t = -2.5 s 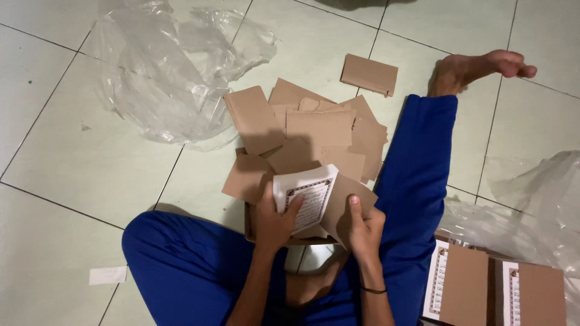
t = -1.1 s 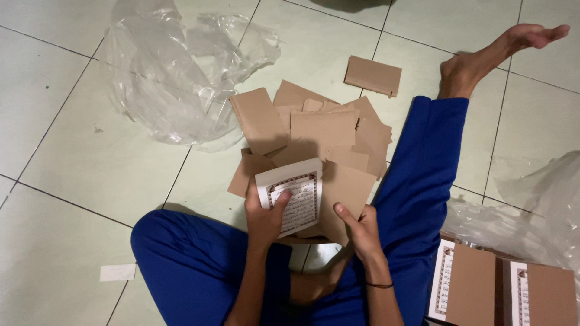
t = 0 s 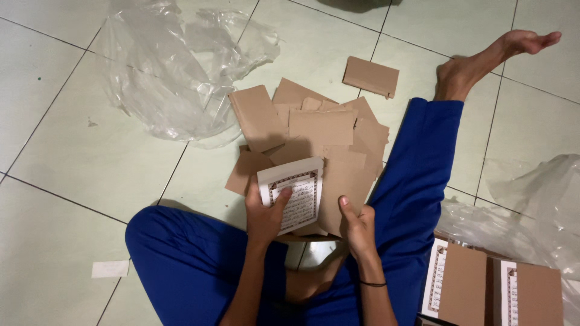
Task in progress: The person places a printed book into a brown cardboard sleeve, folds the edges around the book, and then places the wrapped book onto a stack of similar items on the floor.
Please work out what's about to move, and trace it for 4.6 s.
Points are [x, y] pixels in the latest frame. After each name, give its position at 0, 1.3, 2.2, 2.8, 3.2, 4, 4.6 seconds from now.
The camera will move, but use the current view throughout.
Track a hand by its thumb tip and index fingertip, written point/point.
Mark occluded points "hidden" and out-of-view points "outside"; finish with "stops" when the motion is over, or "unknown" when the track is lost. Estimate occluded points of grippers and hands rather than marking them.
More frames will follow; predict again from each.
white printed book: [293, 196] [291, 197] [284, 196] [282, 197] [284, 194] [275, 196] [252, 194]
brown cardboard cover sheet: [344, 195] [347, 196] [349, 195] [344, 193] [346, 190] [362, 191] [331, 176]
left hand: [292, 188]/[280, 178] [290, 191]/[276, 176] [284, 188]/[260, 166] [277, 186]/[259, 167] [285, 187]/[258, 167] [264, 191]/[241, 170] [244, 183]/[223, 173]
right hand: [344, 194]/[338, 208] [347, 193]/[341, 199] [348, 195]/[344, 201] [331, 209]/[332, 213] [341, 203]/[340, 221] [352, 198]/[346, 201] [341, 200]/[350, 191]

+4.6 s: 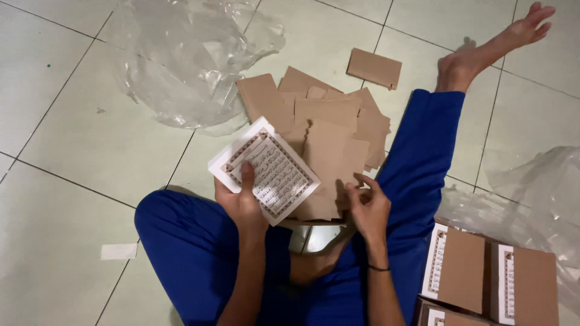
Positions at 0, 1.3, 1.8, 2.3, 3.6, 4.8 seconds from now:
white printed book: [266, 171] [427, 265] outside outside outside hidden
white printed book: [453, 318] [453, 318] [453, 318] [453, 318] outside [312, 175]
brown cardboard cover sheet: hidden outside outside outside outside [360, 173]
left hand: [256, 162]/[236, 153] [415, 262]/[408, 248] outside outside outside/[475, 285] [308, 152]/[295, 139]
right hand: [347, 185]/[356, 177] [419, 305]/[454, 282] outside outside outside [360, 163]/[357, 180]

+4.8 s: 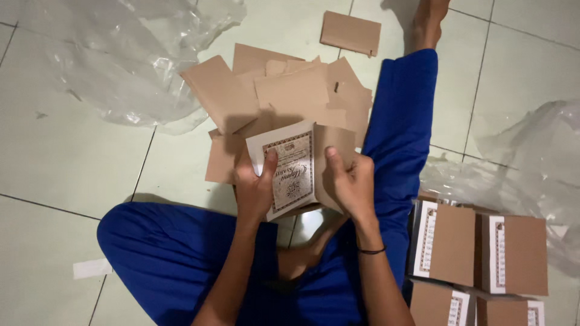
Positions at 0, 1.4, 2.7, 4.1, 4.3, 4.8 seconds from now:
brown cardboard cover sheet: hidden [293, 157] [293, 156] [330, 178] stops
left hand: [272, 150]/[257, 133] [271, 184]/[256, 170] [262, 158]/[269, 152] [277, 168]/[265, 150] [277, 168]/[267, 151] [272, 170]/[259, 152]
right hand: [333, 153]/[331, 172] [315, 182]/[310, 178] [271, 181]/[311, 127] [338, 152]/[332, 163] stops

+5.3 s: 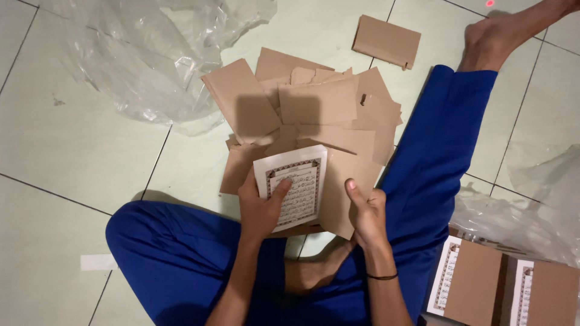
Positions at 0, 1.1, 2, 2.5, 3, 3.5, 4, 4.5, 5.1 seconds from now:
white printed book: [292, 188] [273, 185] [271, 187] [264, 185] [270, 178] [272, 179] [269, 180] [284, 192] [324, 198]
brown cardboard cover sheet: [349, 192] [333, 185] [325, 192] [325, 188] [328, 161] [335, 159] [341, 160] [326, 179] [326, 179]
left hand: [287, 182]/[272, 161] [265, 186]/[255, 167] [264, 185]/[253, 167] [256, 178]/[248, 169] [259, 173]/[248, 166] [262, 170]/[252, 166] [257, 175]/[247, 168] [272, 204]/[259, 191] [280, 168]/[274, 154]
right hand: [346, 177]/[343, 189] [356, 187]/[348, 190] [338, 179]/[337, 185] [341, 182]/[337, 189] [325, 185]/[332, 191] [332, 182]/[334, 198] [341, 176]/[343, 195] [332, 181]/[319, 233] [349, 216]/[344, 188]

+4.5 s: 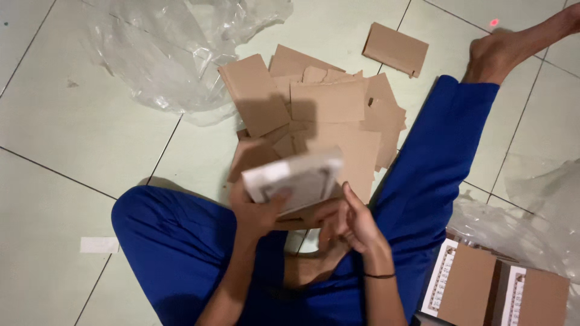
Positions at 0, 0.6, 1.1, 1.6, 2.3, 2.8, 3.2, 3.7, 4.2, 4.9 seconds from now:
white printed book: [295, 183] [331, 194] [305, 170] [319, 180] [305, 187] [302, 189] [293, 183] [289, 180] [287, 181] [276, 174]
brown cardboard cover sheet: hidden [347, 198] [320, 170] [347, 194] [353, 205] [353, 205] [349, 194] [349, 184] [348, 184] [348, 173]
left hand: [282, 194]/[271, 181] [296, 157]/[287, 147] [310, 169]/[280, 159] [313, 179]/[301, 164] [304, 174]/[293, 163] [300, 176]/[288, 157] [289, 172]/[275, 152] [286, 170]/[272, 153] [279, 164]/[263, 143] [271, 165]/[257, 150]
right hand: [342, 176]/[326, 226] [354, 212]/[351, 185] [298, 203]/[333, 164] [345, 182]/[346, 195] [367, 173]/[360, 190] [365, 172]/[363, 181] [347, 185]/[344, 188] [351, 173]/[344, 180] [350, 173]/[345, 182] [335, 174]/[333, 193]

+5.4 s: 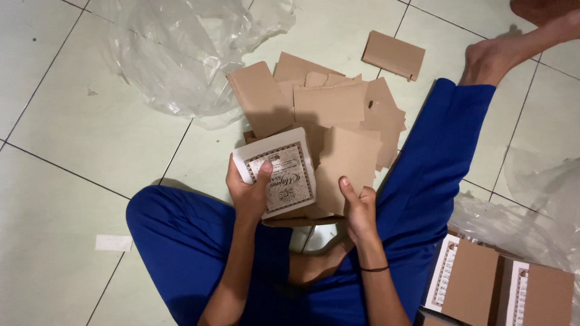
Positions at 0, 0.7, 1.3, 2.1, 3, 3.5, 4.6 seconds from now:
white printed book: [276, 173] [268, 171] [267, 169] [255, 168] [325, 173] [323, 227] outside
brown cardboard cover sheet: [347, 169] [346, 163] [346, 157] [351, 160] [345, 159] stops
left hand: [270, 163]/[258, 151] [259, 166]/[242, 153] [255, 165]/[238, 154] [238, 166]/[221, 153] [278, 173]/[269, 169] [323, 224]/[326, 204] outside
right hand: [343, 173]/[338, 186] [329, 183]/[332, 199] [333, 171]/[334, 180] [346, 180]/[343, 190] [347, 196]/[349, 173] [350, 222]/[341, 208] outside

